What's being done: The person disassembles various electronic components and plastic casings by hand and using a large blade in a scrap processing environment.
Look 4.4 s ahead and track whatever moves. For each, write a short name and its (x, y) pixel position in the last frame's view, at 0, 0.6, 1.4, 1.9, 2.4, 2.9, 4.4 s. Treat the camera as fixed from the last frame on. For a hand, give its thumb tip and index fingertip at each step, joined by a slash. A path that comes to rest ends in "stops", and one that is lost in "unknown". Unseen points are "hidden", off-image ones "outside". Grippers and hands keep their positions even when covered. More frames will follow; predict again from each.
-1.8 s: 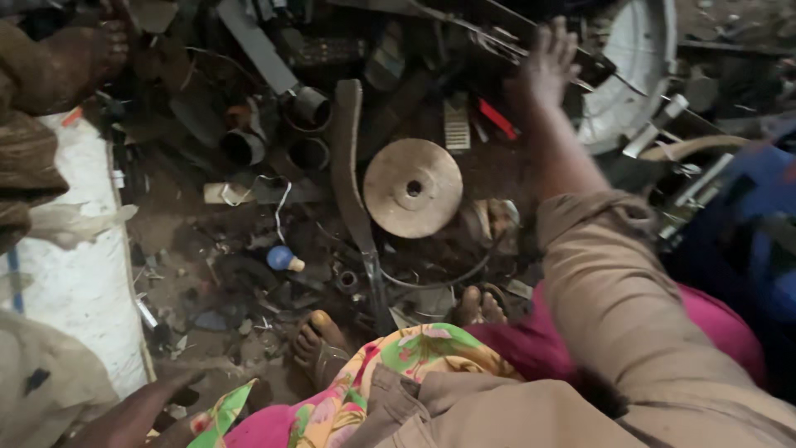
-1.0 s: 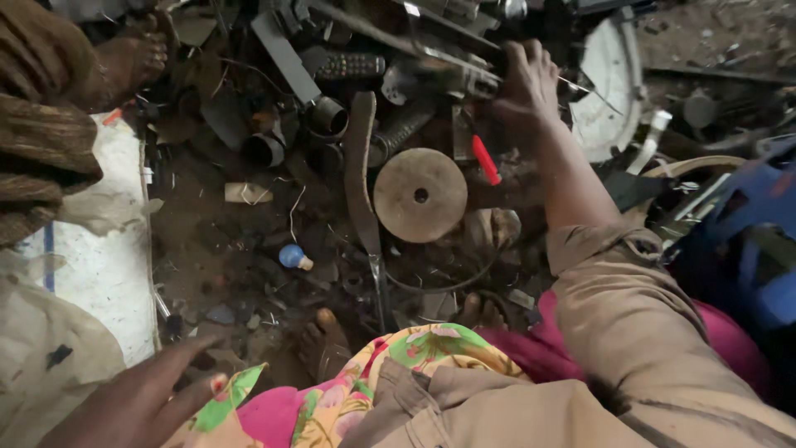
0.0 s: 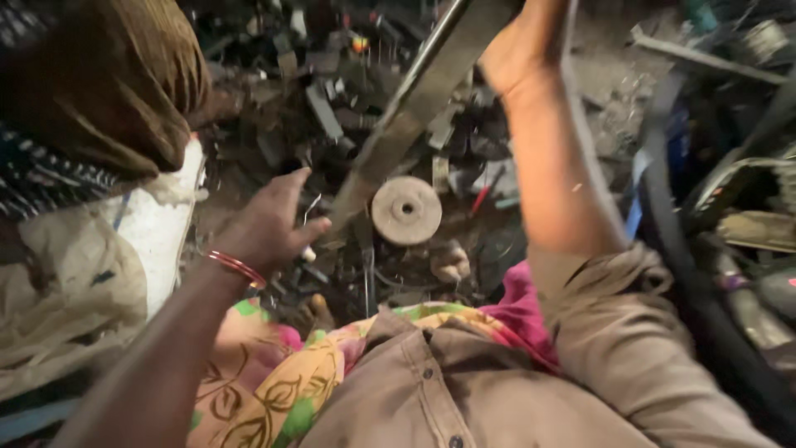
long grey plastic frame strip: (408, 102) (443, 83) (389, 50) outside outside outside hidden
toy pistol with brown grip: hidden (579, 50) (571, 55) (547, 35) (531, 10) outside (396, 129)
left hand: (327, 222)/(305, 165) (316, 190)/(295, 152) (292, 168)/(260, 126) (339, 113)/(310, 52) outside (794, 345)/outside (337, 149)/(306, 93)
right hand: outside (537, 3)/outside (525, 96)/(530, 95) (489, 97)/(512, 83) (461, 62)/(479, 42) (459, 58)/(471, 44) (453, 150)/(404, 193)

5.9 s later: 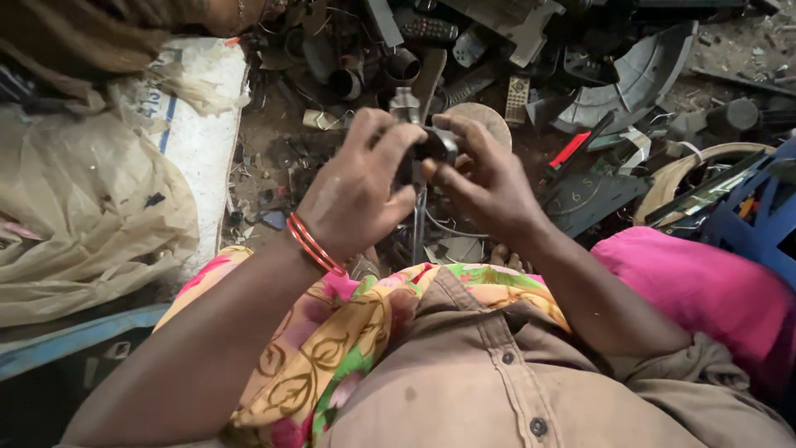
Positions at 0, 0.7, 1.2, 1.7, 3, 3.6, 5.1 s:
toy pistol with brown grip: (417, 134) (435, 120) (411, 124) (396, 92) (450, 147) (426, 133) (420, 124)
left hand: (410, 190)/(416, 131) (425, 192)/(405, 135) (410, 149)/(365, 119) (419, 181)/(379, 76) (391, 214)/(382, 106) (375, 158)/(372, 108) (377, 154)/(358, 120)
right hand: (431, 170)/(442, 118) (496, 110)/(507, 95) (462, 146)/(464, 121) (435, 217)/(428, 120) (482, 148)/(522, 67) (471, 167)/(464, 142) (463, 142)/(490, 106)

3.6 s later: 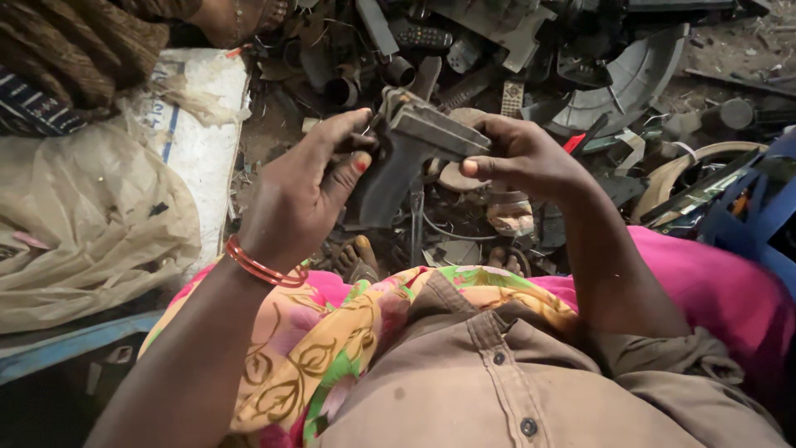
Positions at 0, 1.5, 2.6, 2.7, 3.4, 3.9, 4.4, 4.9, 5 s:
toy pistol with brown grip: (417, 137) (410, 127) (475, 114) (470, 96) (415, 116) (381, 64) (490, 114) (490, 126) (488, 132)
large curved machete blade: (418, 193) (418, 193) (418, 193) (418, 193) (418, 193) (418, 193) (418, 193) (430, 118) (435, 104)
left hand: (365, 162)/(361, 113) (368, 157)/(348, 125) (370, 196)/(366, 164) (368, 192)/(362, 160) (407, 191)/(383, 137) (395, 188)/(372, 120) (417, 191)/(408, 173) (427, 233)/(411, 221) (431, 217)/(427, 217)
right hand: (463, 169)/(456, 145) (454, 144)/(479, 109) (481, 151)/(501, 136) (473, 139)/(486, 123) (437, 111)/(440, 63) (418, 108)/(421, 87) (496, 138)/(507, 125) (499, 157)/(515, 147) (495, 160)/(513, 147)

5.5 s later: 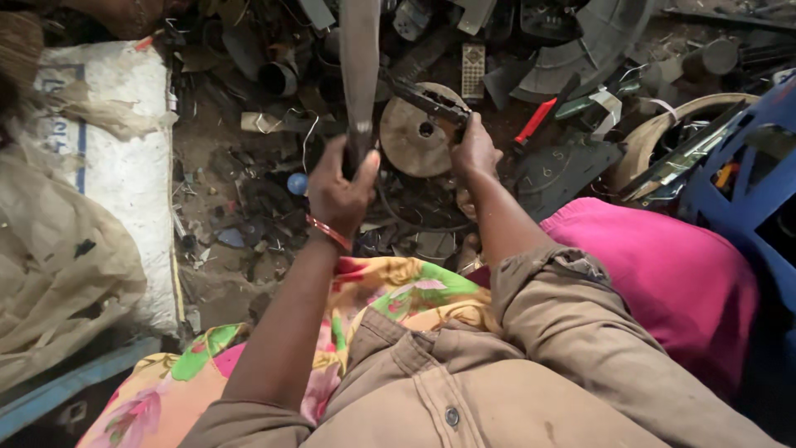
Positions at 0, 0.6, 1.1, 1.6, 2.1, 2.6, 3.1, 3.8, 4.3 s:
toy pistol with brown grip: (432, 102) (432, 106) (431, 109) (426, 106) (437, 99) (458, 98) (433, 60) (292, 95) (354, 168)
large curved machete blade: (359, 68) (394, 73) (392, 93) (383, 66) (338, 36) (403, 116) (380, 140) (376, 160) (376, 160)
left hand: (379, 156)/(362, 142) (392, 153)/(374, 139) (383, 182)/(366, 170) (392, 160)/(376, 148) (374, 121)/(367, 118) (392, 202)/(378, 197) (389, 205)/(369, 201) (303, 138)/(287, 97) (382, 237)/(342, 166)
right hand: (458, 141)/(469, 121) (447, 141)/(461, 121) (453, 142)/(463, 119) (447, 140)/(462, 119) (451, 142)/(465, 122) (458, 150)/(470, 126) (420, 126)/(429, 85) (376, 214)/(346, 130) (400, 253)/(388, 198)

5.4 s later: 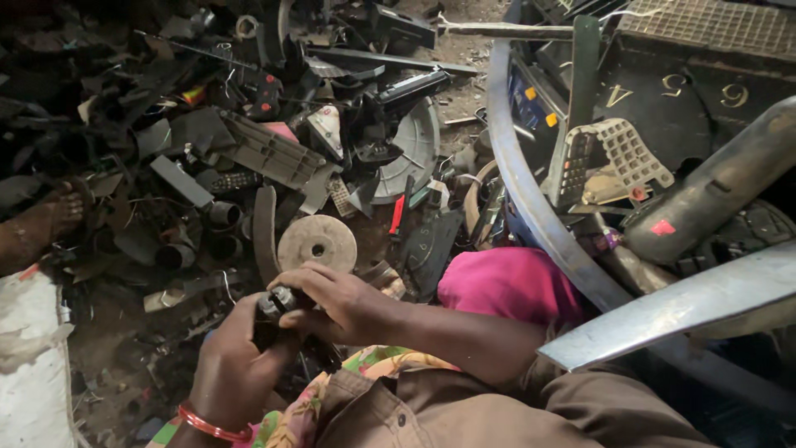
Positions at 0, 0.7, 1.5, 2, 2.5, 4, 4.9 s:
toy pistol with brown grip: (286, 314) (301, 307) (312, 327) (231, 308) (230, 314) (195, 313) (262, 313)
left hand: (293, 335)/(279, 299) (303, 312)/(275, 295) (276, 300)/(265, 286) (221, 297)/(193, 293) (232, 309)/(195, 290) (194, 315)/(147, 309) (281, 326)/(234, 308)
right hand: (285, 327)/(272, 281) (299, 240)/(290, 233) (280, 251)/(273, 251) (308, 335)/(284, 316) (294, 344)/(277, 334) (286, 317)/(282, 294) (291, 311)/(297, 318)

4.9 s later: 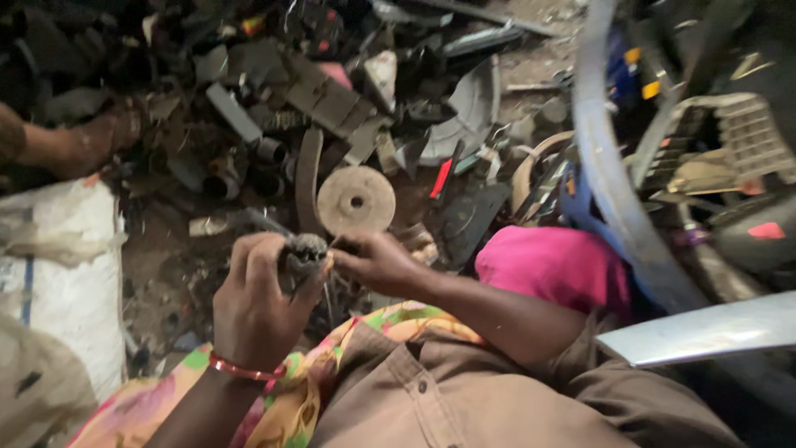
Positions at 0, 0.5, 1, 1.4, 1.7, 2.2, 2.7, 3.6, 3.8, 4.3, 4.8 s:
toy pistol with brown grip: (305, 253) (295, 262) (289, 266) (271, 256) (259, 255) (274, 260) (276, 258) (313, 266) (311, 266) (327, 257) (340, 274)
left hand: (324, 266)/(284, 241) (317, 280)/(277, 252) (315, 282)/(270, 251) (281, 265)/(255, 242) (259, 259)/(239, 246) (279, 271)/(251, 239) (295, 270)/(251, 232) (320, 296)/(297, 245) (326, 291)/(302, 245) (338, 292)/(305, 241) (362, 303)/(329, 251)
right hand: (329, 257)/(333, 265) (318, 262)/(319, 266) (324, 263)/(336, 272) (322, 257)/(336, 270) (319, 262)/(341, 249) (313, 296)/(305, 244) (313, 278)/(313, 249) (317, 287)/(313, 234) (324, 282)/(321, 234) (331, 224)/(321, 210) (343, 229)/(342, 236)

